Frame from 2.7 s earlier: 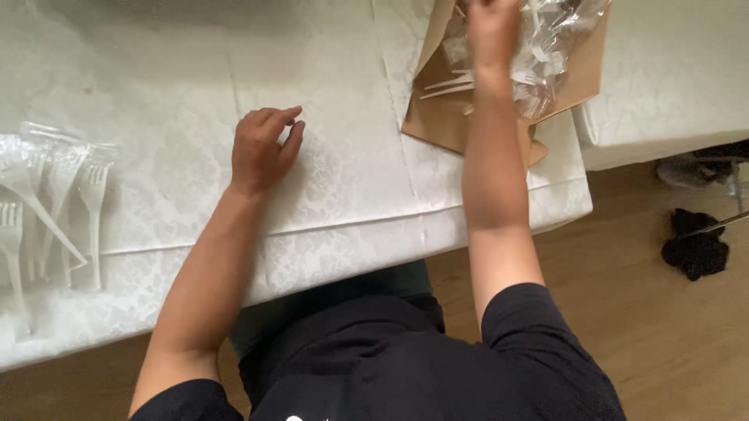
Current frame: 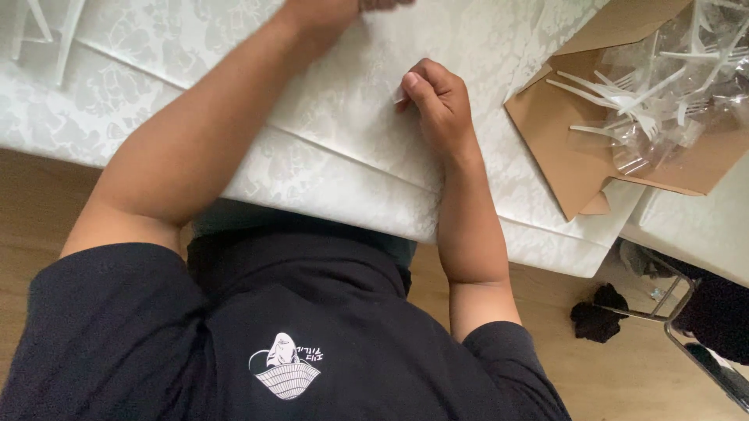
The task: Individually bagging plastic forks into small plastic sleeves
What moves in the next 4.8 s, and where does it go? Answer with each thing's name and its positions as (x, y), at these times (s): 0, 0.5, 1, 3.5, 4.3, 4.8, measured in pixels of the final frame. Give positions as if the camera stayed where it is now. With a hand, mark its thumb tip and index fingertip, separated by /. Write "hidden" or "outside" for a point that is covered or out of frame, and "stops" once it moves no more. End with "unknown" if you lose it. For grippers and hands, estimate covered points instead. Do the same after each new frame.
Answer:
clear plastic sleeve: (386, 49) (379, 38) (419, 22) (416, 26) (407, 24) (392, 40)
right hand: (409, 77)/(407, 96) (407, 82)/(404, 103) (448, 65)/(455, 86) (440, 69)/(448, 92) (599, 64)/(593, 70) (608, 21)/(608, 25)

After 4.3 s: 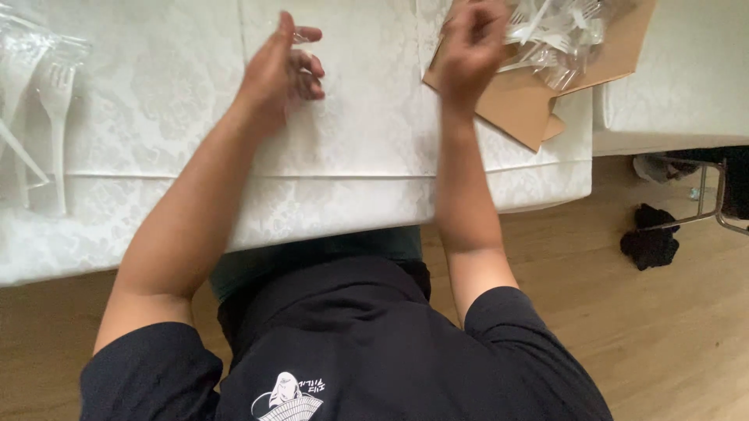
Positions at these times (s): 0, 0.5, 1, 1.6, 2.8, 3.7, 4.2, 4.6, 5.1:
white plastic fork: hidden hidden outside (366, 26) (366, 40) (353, 40) (303, 45) (277, 55) (264, 44)
clear plastic sleeve: (302, 49) (295, 66) (301, 69) (335, 90) (335, 104) (335, 55) (307, 47) (288, 54) (280, 38)
left hand: (281, 11)/(318, 33) (299, 41)/(325, 41) (312, 41)/(319, 46) (342, 64)/(349, 70) (348, 71)/(353, 77) (337, 63)/(326, 19) (322, 42)/(326, 21) (327, 46)/(337, 32) (306, 25)/(328, 21)
right hand: (462, 8)/(462, 15) outside outside (351, 49)/(361, 61) (372, 44)/(388, 22) (398, 28)/(412, 24) (369, 45)/(371, 34) (349, 59)/(350, 51) (383, 35)/(391, 17)

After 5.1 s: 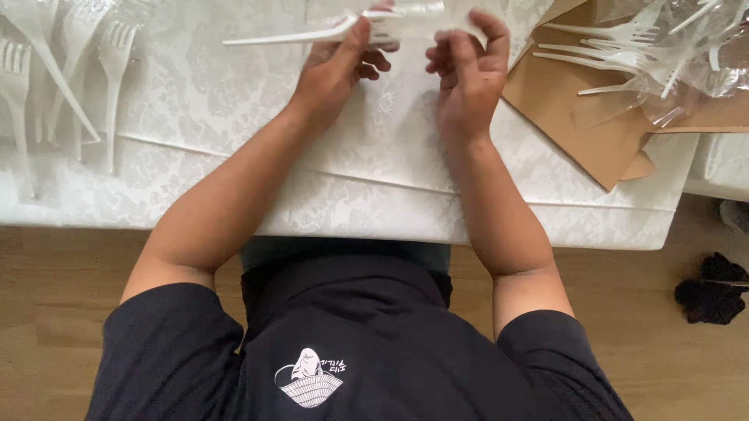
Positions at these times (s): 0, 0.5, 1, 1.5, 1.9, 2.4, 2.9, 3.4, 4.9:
white plastic fork: (316, 35) (401, 88) (394, 118) (388, 119) (380, 117) (380, 119) (380, 119) (378, 122) (378, 102)
clear plastic sleeve: (334, 30) (410, 83) (394, 116) (391, 114) (382, 115) (382, 116) (382, 117) (381, 117) (380, 105)
left hand: (364, 22)/(392, 16) (383, 38)/(409, 40) (415, 89)/(398, 106) (404, 73)/(391, 91) (394, 57)/(397, 75) (392, 61)/(398, 73) (398, 65)/(396, 76) (394, 56)/(385, 69) (390, 53)/(388, 67)
right hand: (451, 40)/(466, 18) (462, 40)/(464, 50) (415, 59)/(413, 60) (419, 55)/(424, 33) (410, 67)/(407, 57) (415, 56)/(407, 49) (412, 54)/(403, 57) (405, 60)/(399, 66) (417, 51)/(418, 57)

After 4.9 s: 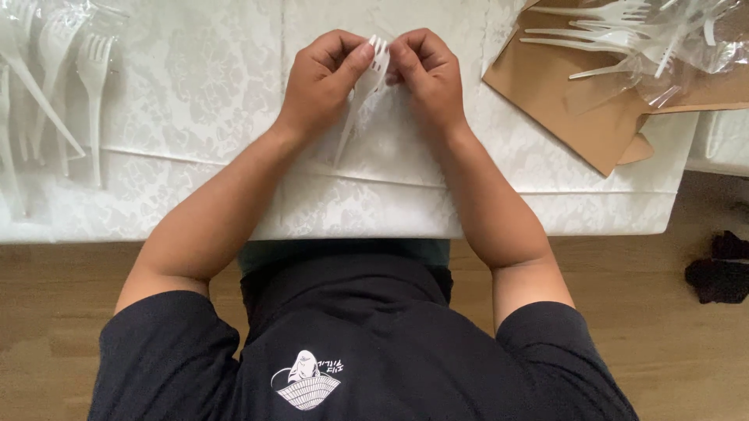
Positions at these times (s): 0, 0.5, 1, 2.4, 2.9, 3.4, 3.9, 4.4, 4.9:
left hand: (368, 48)/(368, 63) (370, 51)/(371, 59) (380, 64)/(388, 59) unknown
right hand: (397, 45)/(399, 51) (395, 52)/(390, 64) (405, 49)/(406, 72) (430, 23)/(418, 36) (435, 25)/(426, 28) (433, 29)/(435, 34) (400, 129)/(408, 104) (449, 145)/(451, 135) outside

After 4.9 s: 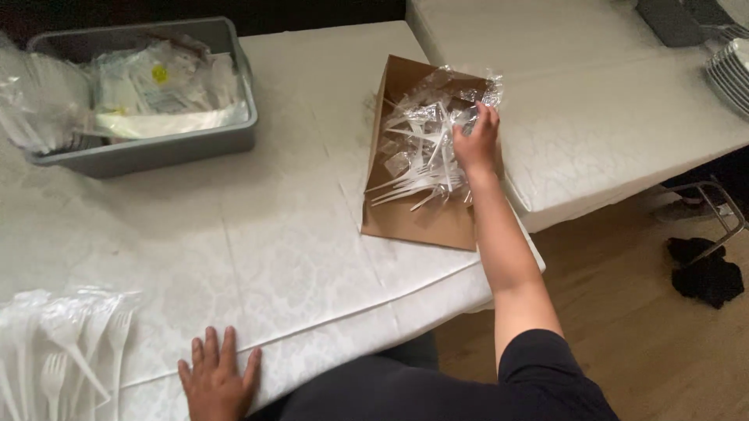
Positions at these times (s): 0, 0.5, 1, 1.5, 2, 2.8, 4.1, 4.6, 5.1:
clear plastic sleeve: hidden hidden hidden (458, 110) (443, 206) hidden (283, 303) (293, 299) (285, 303)
left hand: (257, 352)/(229, 330) (256, 347)/(230, 326) (259, 354)/(231, 329) (260, 355)/(232, 331) (299, 317)/(288, 298) (290, 275)/(298, 278) (276, 290)/(298, 284) unknown
right hand: (457, 126)/(479, 103) (454, 134)/(456, 120) (452, 134)/(453, 121) (469, 109)/(466, 108) (450, 148)/(433, 158) (347, 277)/(325, 278) (319, 332)/(331, 342) (331, 326)/(342, 338) (332, 329)/(345, 339)

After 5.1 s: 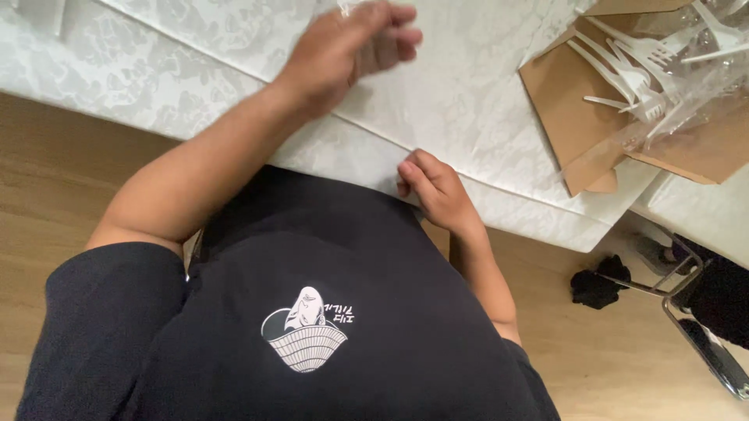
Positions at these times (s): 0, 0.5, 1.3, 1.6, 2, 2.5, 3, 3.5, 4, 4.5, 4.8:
white plastic fork: (618, 105) (618, 105) (618, 105) (618, 105) (618, 105) (618, 110) (533, 137) (561, 139) (543, 164) (526, 136) (498, 131)
clear plastic sleeve: (380, 82) (404, 94) (386, 52) (382, 76) (361, 75) (295, 56) (345, 8) (412, 72) (413, 105) (419, 122) (422, 129)
left hand: (387, 12)/(413, 24) outside/(397, 4) (406, 49)/(434, 63) outside outside/(363, 11) (358, 74)/(364, 61) (335, 13)/(336, 14) (406, 78)/(411, 53) (417, 111)/(419, 104) (425, 126)/(426, 120) (426, 130)/(431, 123)
right hand: (403, 163)/(405, 184) (425, 161)/(412, 153) (414, 148)/(410, 169) (421, 170)/(414, 187) (422, 179)/(418, 198) (593, 115)/(620, 99) (534, 136)/(550, 131) (554, 143)/(615, 125) (584, 163)/(608, 146) (569, 145)/(588, 137) (532, 132)/(545, 123)

